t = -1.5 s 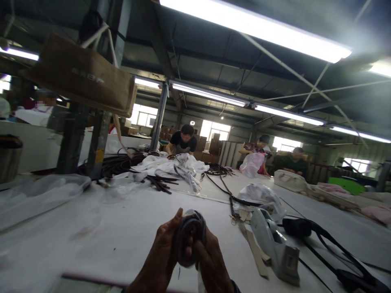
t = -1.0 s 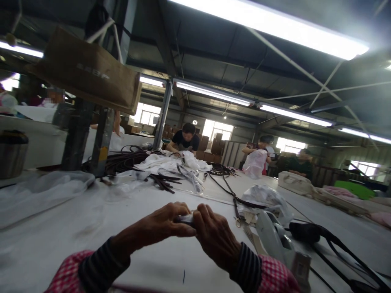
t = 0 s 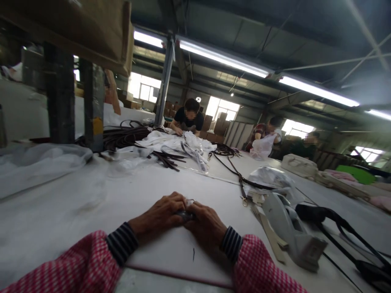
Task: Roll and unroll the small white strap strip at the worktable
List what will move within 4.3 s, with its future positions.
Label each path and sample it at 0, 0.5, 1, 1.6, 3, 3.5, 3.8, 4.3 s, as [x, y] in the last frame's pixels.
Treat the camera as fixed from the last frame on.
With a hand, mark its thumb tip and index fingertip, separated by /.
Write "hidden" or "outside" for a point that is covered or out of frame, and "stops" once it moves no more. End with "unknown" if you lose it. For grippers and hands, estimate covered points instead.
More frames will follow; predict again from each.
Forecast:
coiled gray strap in white wrap: [188, 212] [184, 210] [188, 215] [180, 210] [181, 214] [185, 214] stops
left hand: [187, 221]/[188, 219] [182, 222]/[186, 213] [179, 220]/[182, 220] [178, 221]/[182, 218] [178, 219]/[183, 218] [180, 221]/[183, 220] [182, 221]/[184, 220] [184, 220]/[183, 224]
right hand: [185, 225]/[184, 217] [185, 217]/[184, 213] [204, 229]/[198, 205] [188, 218]/[184, 214] [179, 205]/[184, 207] [181, 206]/[186, 210] [183, 208]/[188, 209] [187, 211]/[186, 212]

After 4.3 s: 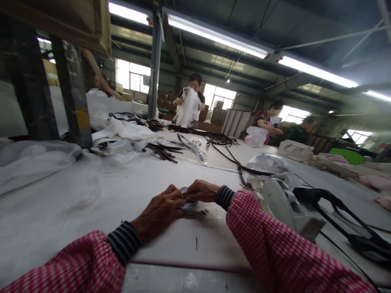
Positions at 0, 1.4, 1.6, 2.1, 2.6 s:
coiled gray strap in white wrap: [187, 203] [191, 197] [190, 198] [190, 194] [195, 199]
left hand: [186, 210]/[185, 213] [189, 209]/[191, 209] [189, 207]/[185, 208] [185, 202]/[185, 201] [186, 212]/[190, 209]
right hand: [188, 200]/[187, 202] [193, 212]/[191, 202] [213, 213]/[211, 203] [239, 220]/[242, 231] [196, 184]/[195, 184]

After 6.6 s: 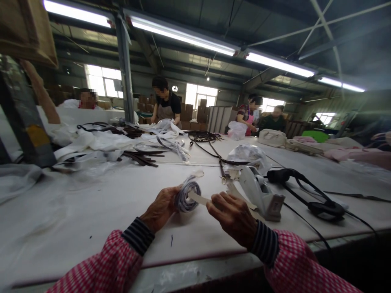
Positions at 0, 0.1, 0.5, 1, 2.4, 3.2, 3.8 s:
coiled gray strap in white wrap: [188, 196] [189, 196] [189, 197] [188, 196] [192, 206] [191, 199] [190, 199]
beige paper strip: [200, 199] [199, 199] [197, 196] [193, 198] hidden hidden hidden
left hand: [187, 187]/[190, 189] [186, 187]/[189, 189] [187, 187]/[189, 194] [187, 186]/[187, 195] [191, 202]/[192, 202] [194, 216]/[190, 209] [195, 211]/[195, 212]
right hand: [211, 207]/[207, 207] [209, 207]/[207, 207] [203, 201]/[203, 204] [197, 200]/[195, 204] [195, 209]/[194, 211] [192, 209]/[190, 208] [194, 206]/[194, 209]

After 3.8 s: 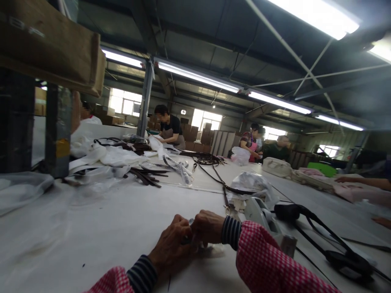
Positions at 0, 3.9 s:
right hand: [197, 239]/[197, 243] [251, 246]/[258, 258]

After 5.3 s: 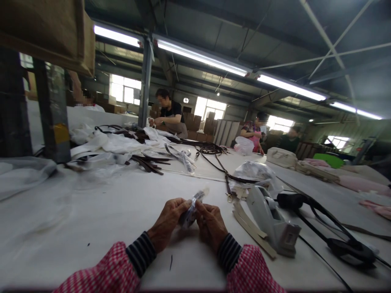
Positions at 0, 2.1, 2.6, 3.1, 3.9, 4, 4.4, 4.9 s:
long gray strap in white wrap: [183, 158] [183, 158] [183, 158] [183, 158] [183, 160] [183, 159] [183, 158] [179, 184]
left hand: [195, 200]/[191, 212] [192, 217]/[185, 204] unknown
right hand: [196, 200]/[199, 216] [190, 218]/[190, 196] [192, 213]/[190, 211] [190, 213]/[191, 216] [187, 171]/[188, 169] [188, 171]/[189, 170] [191, 171]/[189, 168] [189, 197]/[191, 198]

